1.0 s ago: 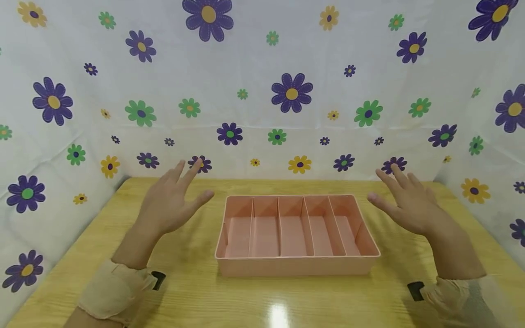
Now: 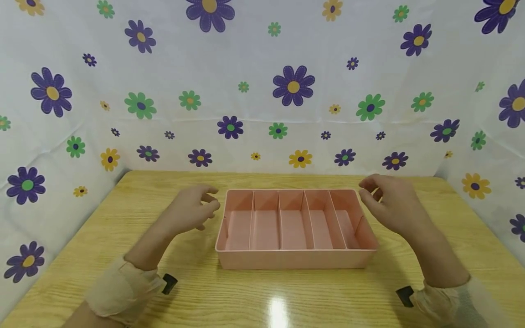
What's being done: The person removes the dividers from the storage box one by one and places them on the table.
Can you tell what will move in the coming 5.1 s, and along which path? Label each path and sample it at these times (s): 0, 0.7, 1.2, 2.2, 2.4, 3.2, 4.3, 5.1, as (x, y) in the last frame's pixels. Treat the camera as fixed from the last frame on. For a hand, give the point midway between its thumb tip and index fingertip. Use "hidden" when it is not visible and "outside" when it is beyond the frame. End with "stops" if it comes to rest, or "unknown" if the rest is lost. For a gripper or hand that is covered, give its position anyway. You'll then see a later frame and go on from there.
pink plastic divider: (338, 220) (337, 220) (337, 220) (337, 219) (337, 216) (379, 177) (388, 214) (385, 215)
left hand: (213, 195) (227, 203) stops
right hand: (345, 188) (321, 206) (319, 207) (320, 204) (321, 200) (368, 166) (377, 207) (364, 226)

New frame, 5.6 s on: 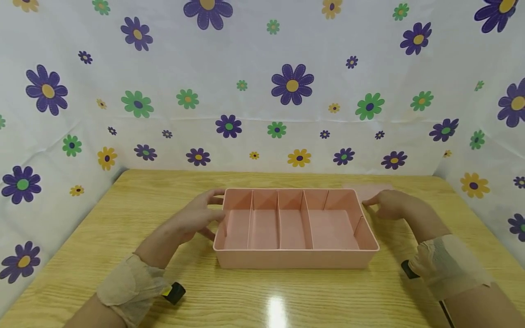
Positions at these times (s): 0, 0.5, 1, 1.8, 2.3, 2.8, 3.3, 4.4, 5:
pink plastic divider: (371, 193) (363, 182) stops
pink plastic divider: (307, 220) (307, 220) (307, 220) (308, 220) (308, 220) (308, 218) (311, 207) stops
right hand: (355, 206) (351, 193) (346, 170) (293, 209) (293, 220) (295, 221) (295, 205) (299, 196) (296, 195)

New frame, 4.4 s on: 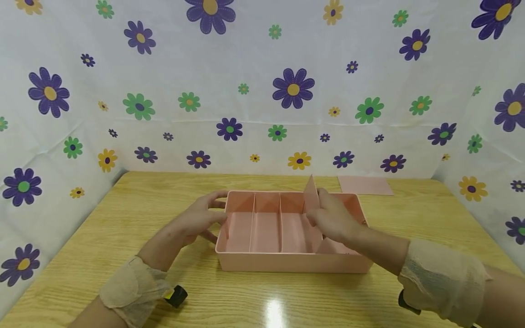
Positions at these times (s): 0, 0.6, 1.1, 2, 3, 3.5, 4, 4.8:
pink plastic divider: (313, 211) (312, 212) (313, 207) (358, 168) (374, 205) stops
right hand: (300, 199) (297, 198) (296, 193) (339, 152) (358, 202) (352, 206) (352, 203) (312, 168)

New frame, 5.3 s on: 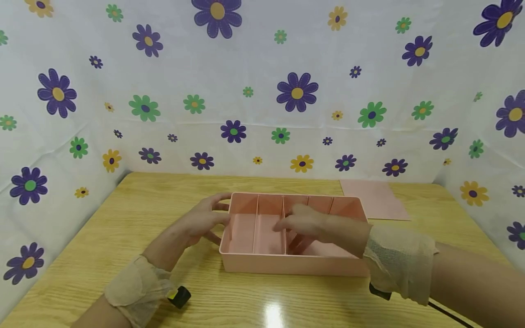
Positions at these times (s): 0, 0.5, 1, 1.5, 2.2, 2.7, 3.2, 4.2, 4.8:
pink storage box: (299, 234) (299, 233) (300, 234) (299, 234) (299, 233) (299, 233) (299, 234) (288, 232) (276, 229)
pink plastic divider: (285, 225) (285, 225) (285, 224) (286, 220) (286, 207) (295, 182) (326, 168) (384, 191) (388, 237)
left hand: (230, 204) (232, 204) (231, 204) (232, 203) (232, 203) (231, 203) (233, 203) (224, 199) (216, 197)
right hand: (269, 222) (271, 232) (271, 230) (271, 224) (271, 212) (280, 178) (309, 161) (379, 200) (368, 240)

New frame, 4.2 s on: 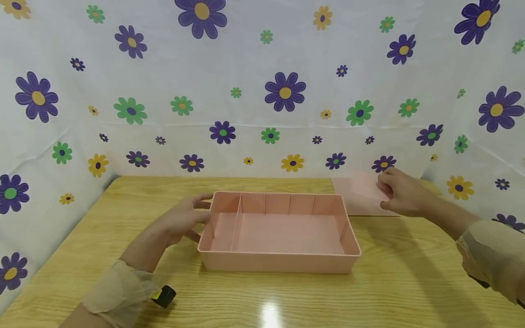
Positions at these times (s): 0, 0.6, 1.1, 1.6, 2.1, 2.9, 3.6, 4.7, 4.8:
pink storage box: (279, 232) (267, 230) stops
pink plastic divider: (373, 189) (379, 234) (377, 232) (375, 229) (375, 228) stops
right hand: (369, 198) (359, 237) (355, 233) (353, 230) (352, 229) (351, 227) (351, 228) (305, 188) (287, 192)

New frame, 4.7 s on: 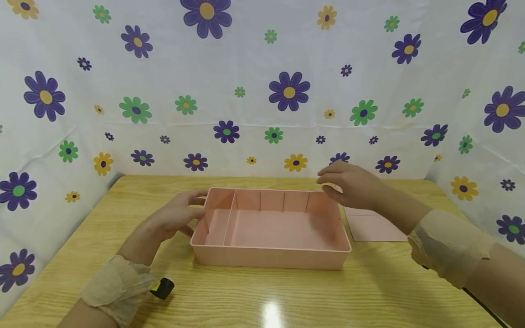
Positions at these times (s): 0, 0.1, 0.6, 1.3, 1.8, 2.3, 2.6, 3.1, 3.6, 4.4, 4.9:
pink plastic divider: (231, 218) (231, 218) (231, 218) (228, 220) (227, 215) (226, 209) (225, 210) (227, 202) (247, 197) (326, 204) (376, 208)
right hand: (309, 187) (290, 192) (227, 216) (221, 232) (222, 227) (219, 220) (218, 223) (218, 210) (240, 197) (304, 193) (351, 207)

